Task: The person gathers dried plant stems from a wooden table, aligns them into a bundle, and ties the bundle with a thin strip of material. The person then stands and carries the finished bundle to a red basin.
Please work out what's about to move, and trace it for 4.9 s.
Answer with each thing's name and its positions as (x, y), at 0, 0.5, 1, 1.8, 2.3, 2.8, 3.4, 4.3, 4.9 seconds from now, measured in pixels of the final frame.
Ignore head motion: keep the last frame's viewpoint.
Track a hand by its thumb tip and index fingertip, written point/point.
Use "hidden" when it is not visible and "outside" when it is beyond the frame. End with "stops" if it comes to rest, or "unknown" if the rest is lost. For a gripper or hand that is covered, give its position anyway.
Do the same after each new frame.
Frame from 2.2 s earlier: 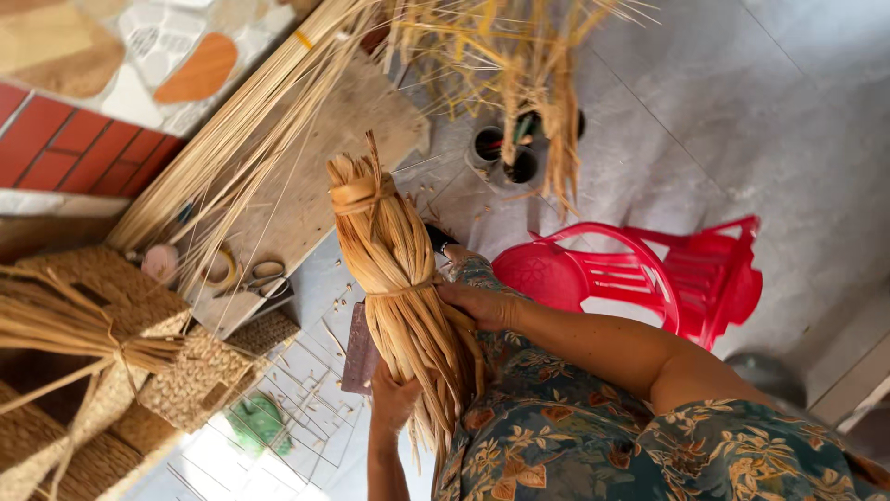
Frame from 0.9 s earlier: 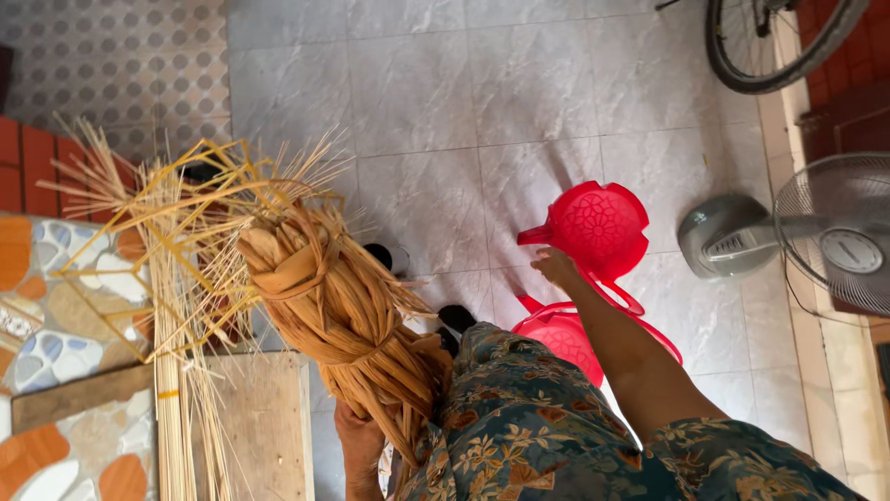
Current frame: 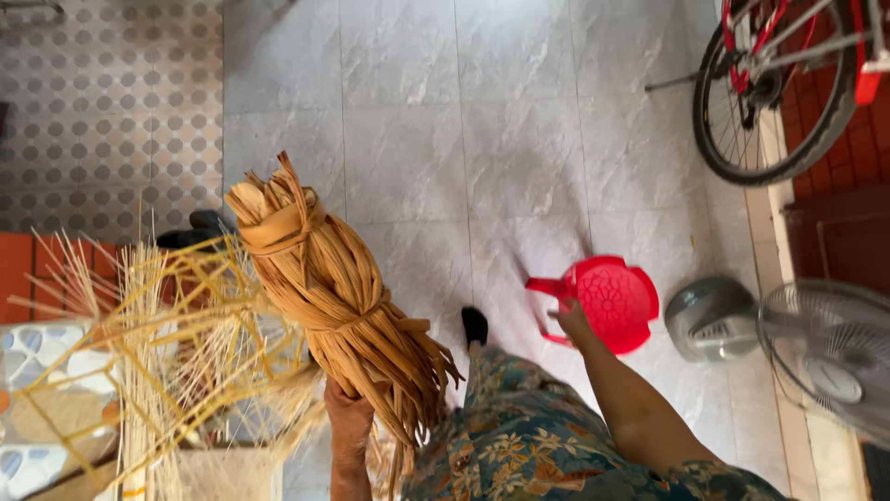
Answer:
tied bundle of dried plant stems: (341, 303) (457, 202) (486, 77) outside outside outside outside outside outside
left hand: (386, 380)/(368, 364) (469, 292)/(453, 259) (463, 162)/(443, 110) outside outside outside outside outside outside
right hand: (539, 304)/(563, 289) (519, 284)/(500, 220) (505, 165)/(496, 132) outside outside outside outside outside outside

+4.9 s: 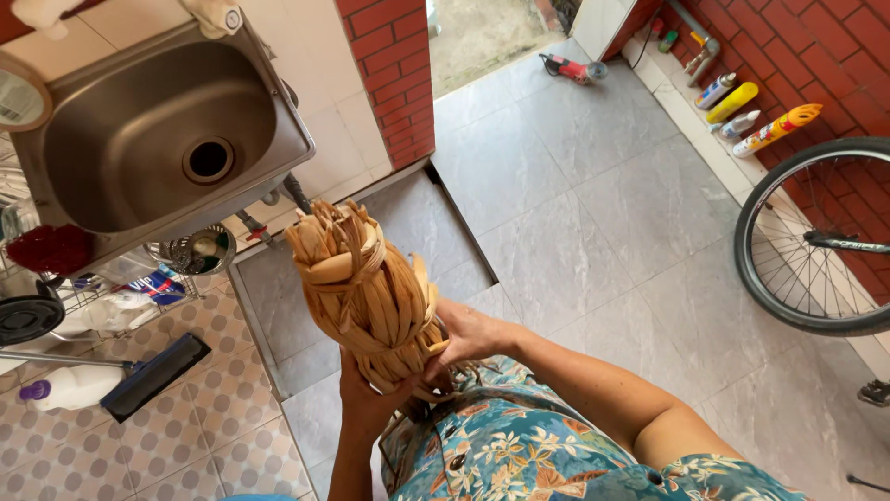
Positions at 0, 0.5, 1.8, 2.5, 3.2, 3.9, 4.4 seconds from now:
tied bundle of dried plant stems: (375, 303) (403, 280) (663, 79) (598, 42) (532, 133) (455, 349) (279, 405)
left hand: (417, 373)/(366, 321) (415, 345)/(375, 287) (627, 108)/(620, 23) (632, 38)/outside (592, 120)/(506, 158) (512, 333)/(452, 369) (395, 349)/(325, 395)
right hand: (429, 377)/(402, 307) (449, 308)/(447, 220) (618, 147)/(634, 119) (606, 98)/(577, 74) (579, 124)/(508, 132) (521, 295)/(462, 311) (383, 328)/(348, 337)

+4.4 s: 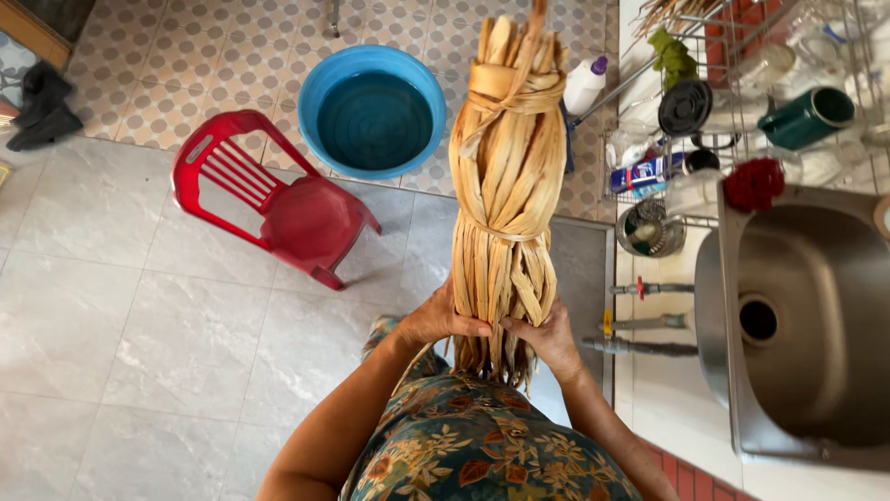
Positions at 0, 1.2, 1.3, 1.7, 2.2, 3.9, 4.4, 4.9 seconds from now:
tied bundle of dried plant stems: (503, 209) outside outside outside outside outside outside (492, 1)
left hand: (492, 332)/(487, 246) (526, 8)/outside outside outside outside outside outside (535, 3)/(492, 30)
right hand: (502, 319)/(513, 286) (518, 38)/outside (517, 29)/outside outside outside unknown

